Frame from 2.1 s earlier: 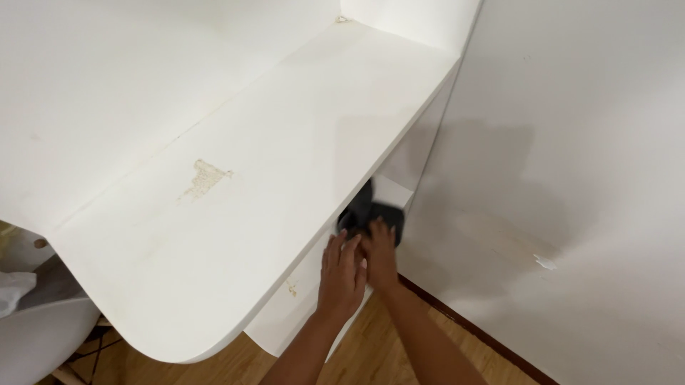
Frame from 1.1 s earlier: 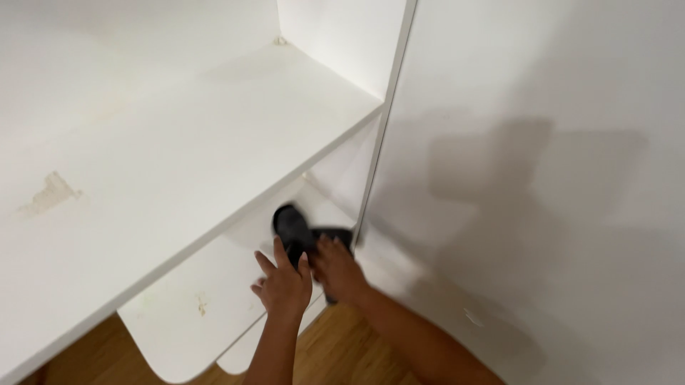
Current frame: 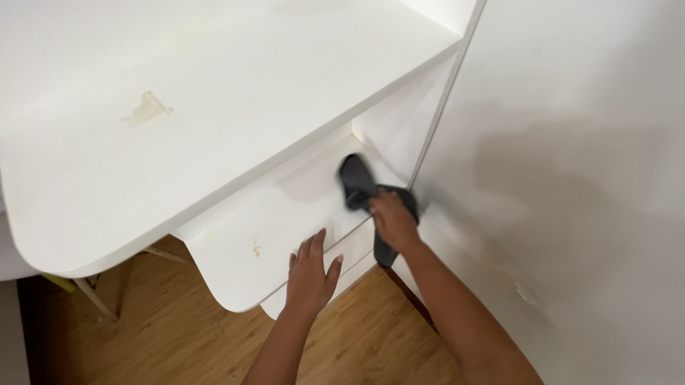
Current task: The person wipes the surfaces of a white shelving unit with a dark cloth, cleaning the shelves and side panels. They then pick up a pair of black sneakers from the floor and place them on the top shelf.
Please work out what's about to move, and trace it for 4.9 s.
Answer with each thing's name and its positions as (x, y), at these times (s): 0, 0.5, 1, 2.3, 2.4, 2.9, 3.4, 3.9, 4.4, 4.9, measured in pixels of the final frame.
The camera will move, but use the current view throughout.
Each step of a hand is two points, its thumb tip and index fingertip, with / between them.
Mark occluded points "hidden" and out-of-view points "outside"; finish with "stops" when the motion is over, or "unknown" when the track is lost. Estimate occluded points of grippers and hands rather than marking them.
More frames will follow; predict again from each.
dark gray cleaning cloth: (376, 199) (315, 230) (328, 224) (381, 282) (388, 293) (368, 218) (366, 221) (350, 208) (354, 217) (366, 211)
left hand: (341, 258)/(323, 231) (327, 242)/(311, 221) (299, 254)/(289, 226) (335, 257)/(329, 217) (333, 258)/(328, 219) (321, 267)/(314, 233) (329, 269)/(326, 236) (332, 271)/(315, 242) (315, 282)/(311, 249) (320, 295)/(321, 255)
right hand: (375, 210)/(370, 203) (309, 261)/(303, 235) (277, 234)/(280, 203) (397, 249)/(395, 244) (402, 256)/(411, 254) (364, 222)/(366, 201) (368, 233)/(378, 220) (359, 216)/(352, 206) (357, 234)/(353, 209) (371, 220)/(371, 190)

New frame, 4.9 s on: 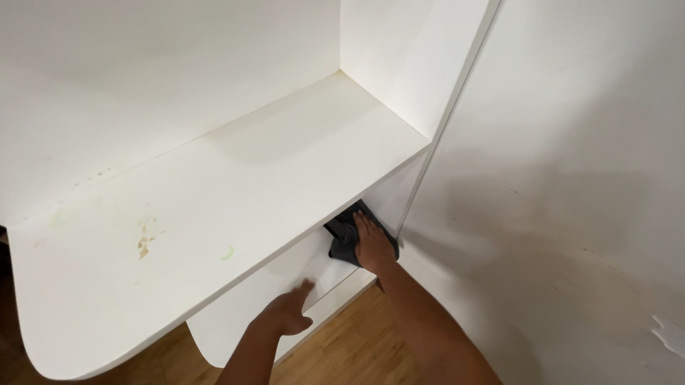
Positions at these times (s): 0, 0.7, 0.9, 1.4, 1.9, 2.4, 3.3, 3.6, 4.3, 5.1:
dark gray cleaning cloth: (353, 234) (255, 296) (214, 327) (339, 247) (306, 290) (364, 255) (376, 306) (385, 298) (333, 323) (325, 336)
left hand: (308, 325)/(309, 281) (307, 349)/(313, 315) (324, 363)/(323, 331) (314, 332)/(318, 311) (310, 299)/(270, 283) (325, 330)/(298, 287) (331, 313)/(329, 288) (362, 282)/(360, 257) (376, 267)/(370, 239) (379, 266)/(372, 240)
right hand: (359, 243)/(357, 213) (247, 319)/(233, 279) (245, 344)/(213, 336) (356, 269)/(343, 243) (291, 324)/(288, 292) (357, 273)/(371, 253) (392, 310)/(396, 299) (387, 318)/(399, 304) (302, 354)/(297, 333) (370, 285)/(378, 280)

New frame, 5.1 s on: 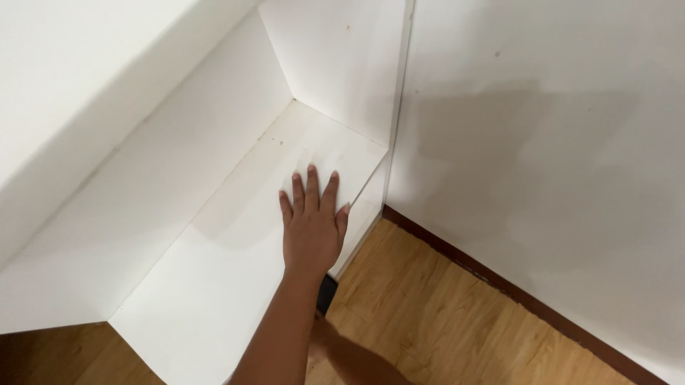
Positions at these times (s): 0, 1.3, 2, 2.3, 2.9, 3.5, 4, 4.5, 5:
dark gray cleaning cloth: (325, 294) (433, 228) outside (410, 105) (495, 257) hidden outside hidden hidden
left hand: (348, 205)/(332, 175) (354, 213)/(340, 184) (410, 261)/(392, 235) (449, 270)/(415, 237) (482, 249)/(463, 208) unknown
right hand: (360, 226)/(369, 218) (422, 245)/(420, 228) (529, 3)/outside (425, 146)/(416, 141) (496, 228)/(486, 184) unknown

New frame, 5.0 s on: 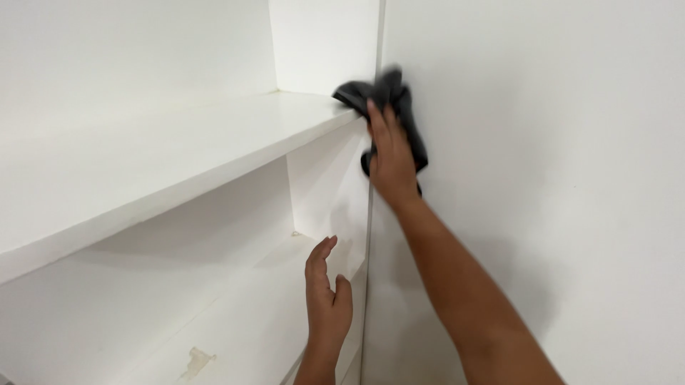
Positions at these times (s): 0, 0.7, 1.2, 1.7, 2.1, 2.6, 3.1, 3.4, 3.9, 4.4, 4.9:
dark gray cleaning cloth: (387, 118) (421, 86) outside (361, 10) (359, 51) (362, 26) outside (356, 120) (364, 256) (380, 333) outside
left hand: (339, 279)/(332, 240) (337, 255)/(329, 221) (338, 266)/(329, 228) (337, 251)/(329, 221) (348, 251)/(340, 217) (357, 198)/(337, 159) (354, 196)/(332, 155) (346, 223)/(331, 184) (353, 272)/(341, 238) (378, 295)/(373, 262) (424, 362)/(427, 343)
right hand: (381, 146)/(371, 105) (452, 85)/(464, 38) outside unknown

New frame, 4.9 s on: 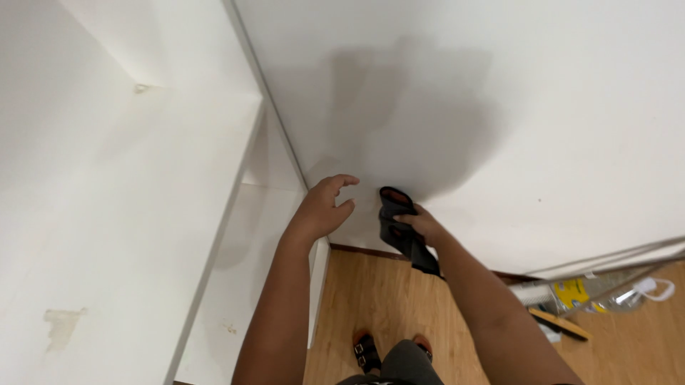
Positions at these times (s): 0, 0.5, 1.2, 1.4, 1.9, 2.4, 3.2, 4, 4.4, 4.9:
dark gray cleaning cloth: (402, 228) (486, 256) (566, 319) (577, 337) outside outside outside outside outside outside
left hand: (353, 201)/(354, 179) (414, 212)/(413, 212) (527, 268)/(524, 266) (540, 282)/(538, 282) (565, 319)/(566, 317) outside outside outside outside outside
right hand: (399, 217)/(403, 204) (487, 252)/(488, 228) (573, 309)/(586, 301) (588, 329)/(601, 321) outside outside outside outside outside outside

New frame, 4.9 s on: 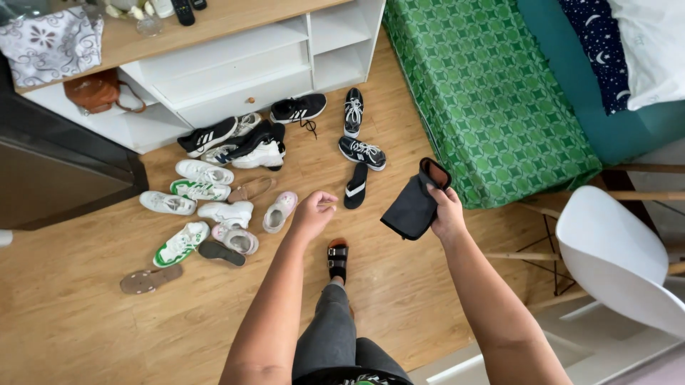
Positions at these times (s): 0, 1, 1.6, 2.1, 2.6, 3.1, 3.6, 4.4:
dark gray cleaning cloth: (415, 203) (382, 103) (373, 127) (345, 133) (352, 138) (360, 109) (353, 71) (339, 25)
black sneaker with white laces: (362, 152) (362, 152) (362, 152) (362, 152) (326, 136) (330, 109) (312, 102) (314, 60)
left hand: (334, 208)/(333, 201) (326, 130)/(321, 123) (341, 155)/(329, 149) (343, 153)/(335, 144) (352, 150)/(339, 144) (348, 132)/(323, 133) (324, 134)/(308, 124) (323, 110)/(308, 85)
right hand: (431, 187)/(434, 180) (390, 97)/(391, 87) (378, 121)/(376, 112) (344, 137)/(347, 127) (355, 145)/(358, 133) (357, 127)/(362, 113) (360, 73)/(359, 60) (346, 23)/(346, 21)

